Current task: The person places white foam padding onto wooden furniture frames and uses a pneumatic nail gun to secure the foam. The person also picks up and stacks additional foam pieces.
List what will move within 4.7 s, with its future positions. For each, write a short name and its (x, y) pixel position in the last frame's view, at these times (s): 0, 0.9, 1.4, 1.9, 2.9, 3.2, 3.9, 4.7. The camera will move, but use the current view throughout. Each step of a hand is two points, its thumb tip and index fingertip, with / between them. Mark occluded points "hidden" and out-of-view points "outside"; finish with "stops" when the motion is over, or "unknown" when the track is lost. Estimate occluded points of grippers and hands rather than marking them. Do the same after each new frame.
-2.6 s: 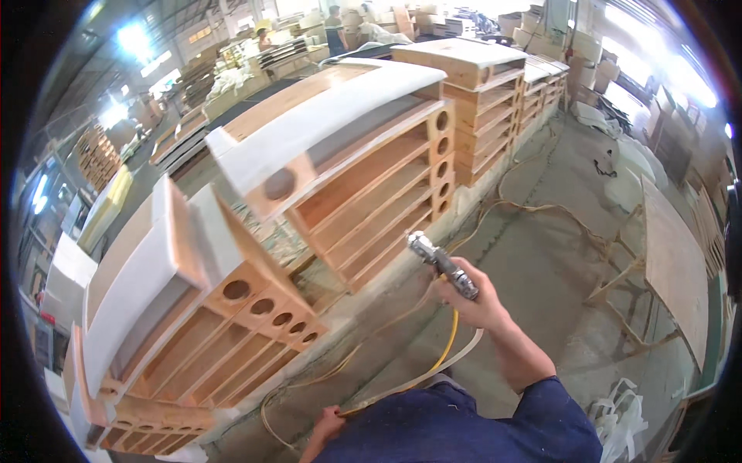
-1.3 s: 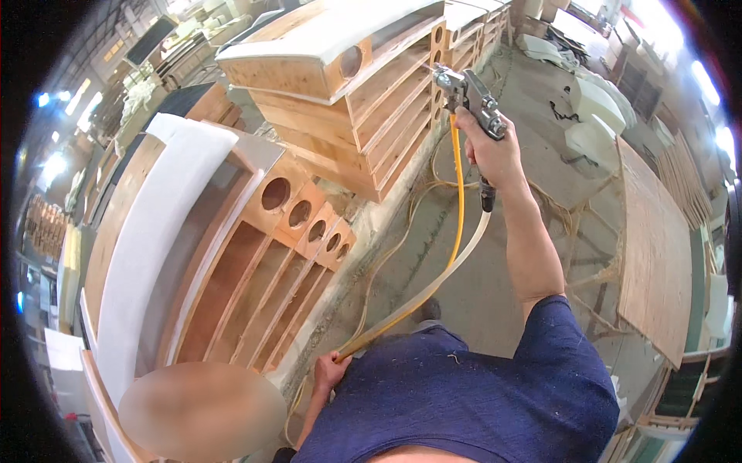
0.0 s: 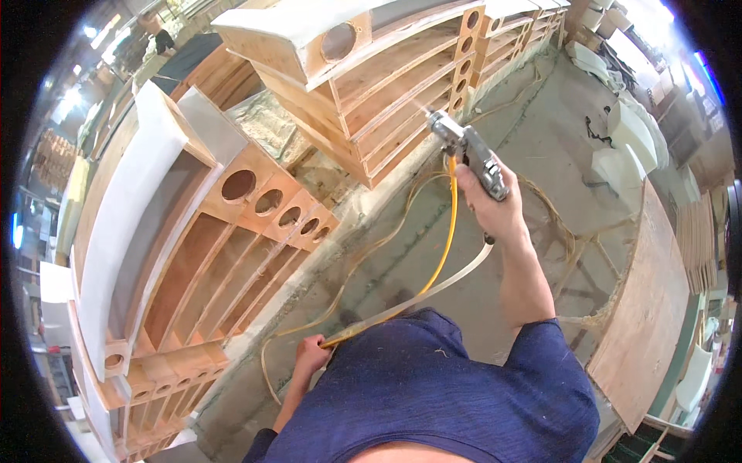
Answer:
metal spray gun: (470, 150) (213, 86) (281, 162) (262, 132) (334, 153) (273, 89) (297, 87) (453, 88)
yellow and clear hoses: (412, 302) (345, 256) (353, 303) (337, 267) (391, 274) (367, 277) (380, 287) (430, 262)
left hand: (333, 348)/(324, 349) (286, 318)/(280, 325) (282, 318)/(275, 320) (279, 311)/(272, 316) (349, 336)/(341, 340) (342, 343)/(336, 350) (358, 356)/(352, 357) (362, 320)/(355, 324)
right hand: (457, 170)/(461, 167) (207, 104)/(225, 89) (269, 183)/(289, 166) (255, 162)/(262, 134) (348, 168)/(337, 149) (272, 106)/(278, 100) (295, 103)/(306, 105) (453, 107)/(448, 95)

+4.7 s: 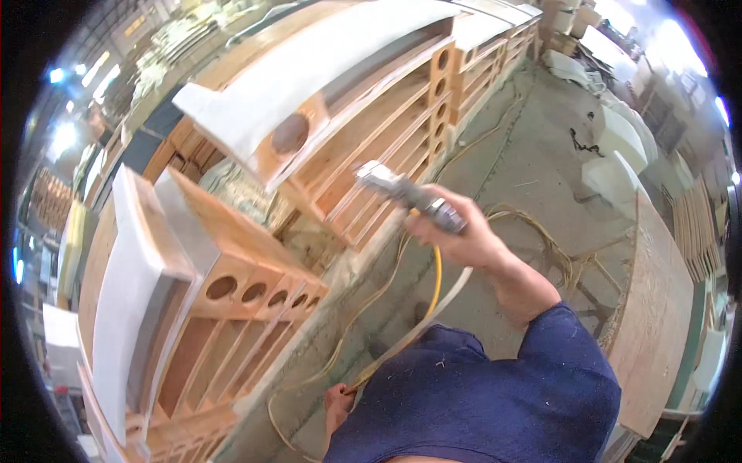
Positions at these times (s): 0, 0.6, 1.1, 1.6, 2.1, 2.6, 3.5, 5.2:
metal spray gun: (412, 197) (551, 73) (538, 61) (526, 35) (488, 10) (502, 19) (498, 25) (531, 72)
yellow and clear hoses: (417, 329) (501, 235) (509, 205) (497, 177) (498, 142) (507, 141) (515, 138) (508, 176)
left hand: (356, 390)/(349, 392) (445, 282)/(434, 286) (457, 246)/(446, 250) (443, 208)/(437, 209) (490, 176)/(486, 178) (514, 171)/(511, 176) (527, 169)/(525, 171) (461, 197)/(456, 198)
right hand: (411, 225)/(407, 204) (545, 81)/(543, 84) (534, 67)/(532, 70) (527, 41)/(519, 41) (492, 14)/(488, 19) (508, 24)/(502, 24) (505, 30)/(500, 32) (529, 76)/(530, 79)

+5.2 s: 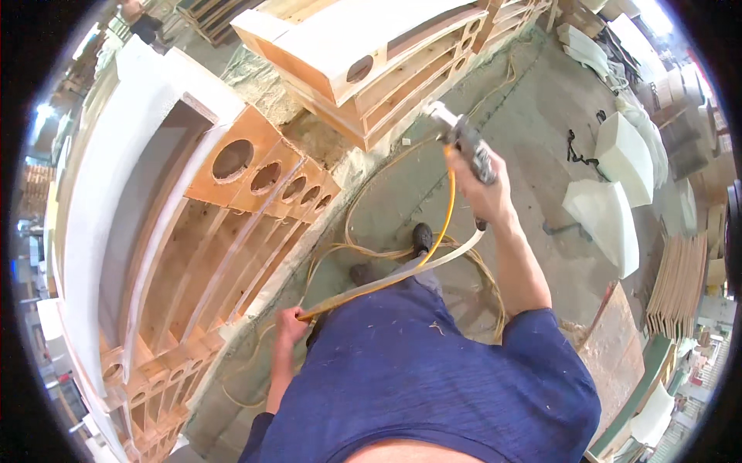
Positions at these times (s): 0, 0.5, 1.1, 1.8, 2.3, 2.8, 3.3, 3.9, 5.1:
metal spray gun: (464, 141) (464, 163) (384, 154) (277, 98) (376, 169) (515, 119) (522, 52) (570, 37) (575, 43)
yellow and clear hoses: (400, 275) (406, 282) (395, 289) (369, 263) (382, 291) (427, 246) (474, 187) (517, 153) (539, 141)
left hand: (310, 318)/(303, 320) (324, 318)/(316, 319) (319, 330)/(315, 329) (317, 334)/(310, 336) (306, 321)/(300, 322) (344, 281)/(336, 284) (415, 242)/(408, 244) (446, 156)/(440, 156) (499, 150)/(492, 150)
right hand: (452, 156)/(456, 158) (456, 180)/(459, 171) (383, 174)/(390, 155) (276, 110)/(290, 98) (375, 186)/(382, 170) (506, 133)/(506, 127) (525, 67)/(514, 56) (567, 38)/(567, 45) (575, 47)/(574, 47)

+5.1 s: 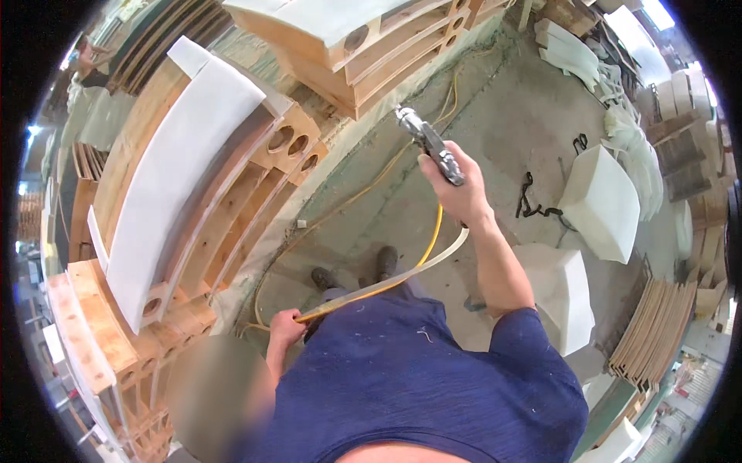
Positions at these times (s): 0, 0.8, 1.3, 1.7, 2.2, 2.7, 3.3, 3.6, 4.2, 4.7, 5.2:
metal spray gun: (430, 145) (300, 73) (228, 53) (291, 89) (301, 48) (343, 9) (396, 42) (350, 4) (398, 43) (424, 66) (366, 27)
yellow and clear hoses: (392, 281) (355, 247) (331, 231) (342, 251) (343, 224) (399, 205) (425, 207) (424, 199) (440, 199) (438, 203) (428, 204)
left hand: (307, 324)/(299, 324) (283, 299)/(276, 300) (263, 281)/(257, 283) (260, 280)/(258, 279) (270, 273)/(263, 274) (355, 281)/(347, 286) (387, 280)/(381, 289) (396, 276)/(387, 284) (402, 275)/(395, 283) (400, 272)/(395, 274) (384, 285)/(376, 291)
right hand: (423, 161)/(429, 155) (293, 87)/(309, 80) (220, 65)/(240, 60) (281, 106)/(302, 96) (290, 68)/(297, 57) (343, 18)/(343, 21) (408, 49)/(398, 43) (355, 10)/(355, 15) (409, 50)/(403, 50) (439, 74)/(426, 64) (370, 39)/(365, 37)

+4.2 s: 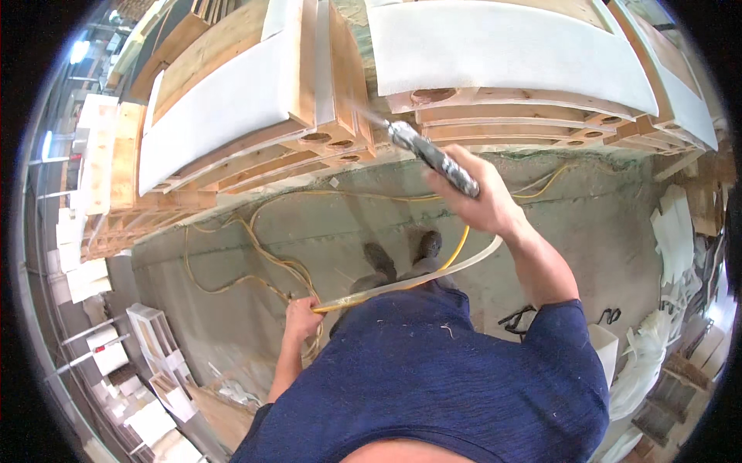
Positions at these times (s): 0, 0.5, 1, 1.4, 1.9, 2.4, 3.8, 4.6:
metal spray gun: (434, 157) (427, 210) (403, 119) (555, 247) (687, 241) (702, 223) (690, 213) (666, 91)
yellow and clear hoses: (408, 282) (401, 286) (399, 276) (427, 290) (534, 278) (572, 260) (592, 265) (588, 215)
left hand: (325, 310)/(316, 311) (326, 307)/(322, 305) (315, 301)/(308, 300) (331, 280)/(323, 278) (459, 258)/(448, 252) (514, 227)/(503, 219) (541, 257)/(536, 253) (522, 194)/(514, 188)
right hand: (431, 178)/(436, 167) (431, 232)/(432, 209) (389, 142)/(401, 127) (536, 256)/(541, 247) (683, 239)/(677, 240) (699, 220)/(694, 223) (688, 216)/(688, 213) (664, 93)/(664, 99)

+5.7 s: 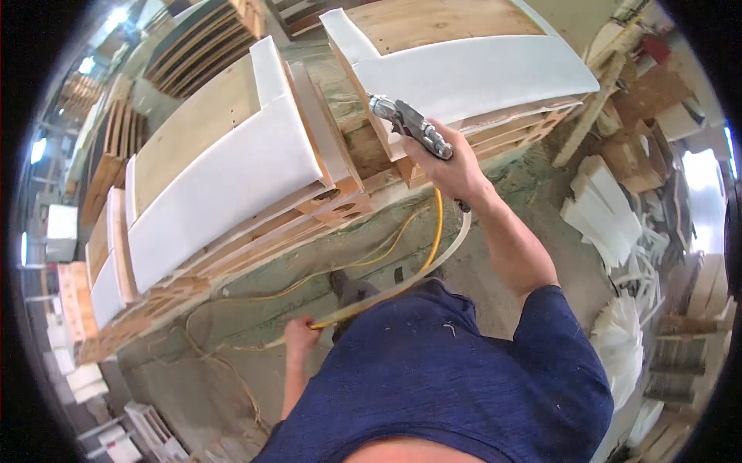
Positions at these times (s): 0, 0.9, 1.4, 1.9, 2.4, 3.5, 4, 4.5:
metal spray gun: (413, 126) (475, 210) (445, 108) (454, 167) (469, 226) (594, 234) (650, 189) (644, 141)
yellow and clear hoses: (400, 287) (431, 315) (441, 302) (446, 312) (442, 319) (475, 307) (552, 267) (579, 223)
left hand: (319, 325)/(310, 326) (362, 363)/(356, 360) (370, 363)/(363, 361) (376, 365)/(369, 366) (372, 362)/(367, 361) (405, 336)/(399, 336) (489, 275)/(483, 273) (536, 227)/(529, 227)
right hand: (404, 141)/(411, 137) (481, 229)/(474, 209) (440, 122)/(443, 124) (456, 182)/(455, 175) (474, 242)/(468, 222) (587, 254)/(588, 240) (647, 196)/(645, 190) (645, 149)/(642, 143)

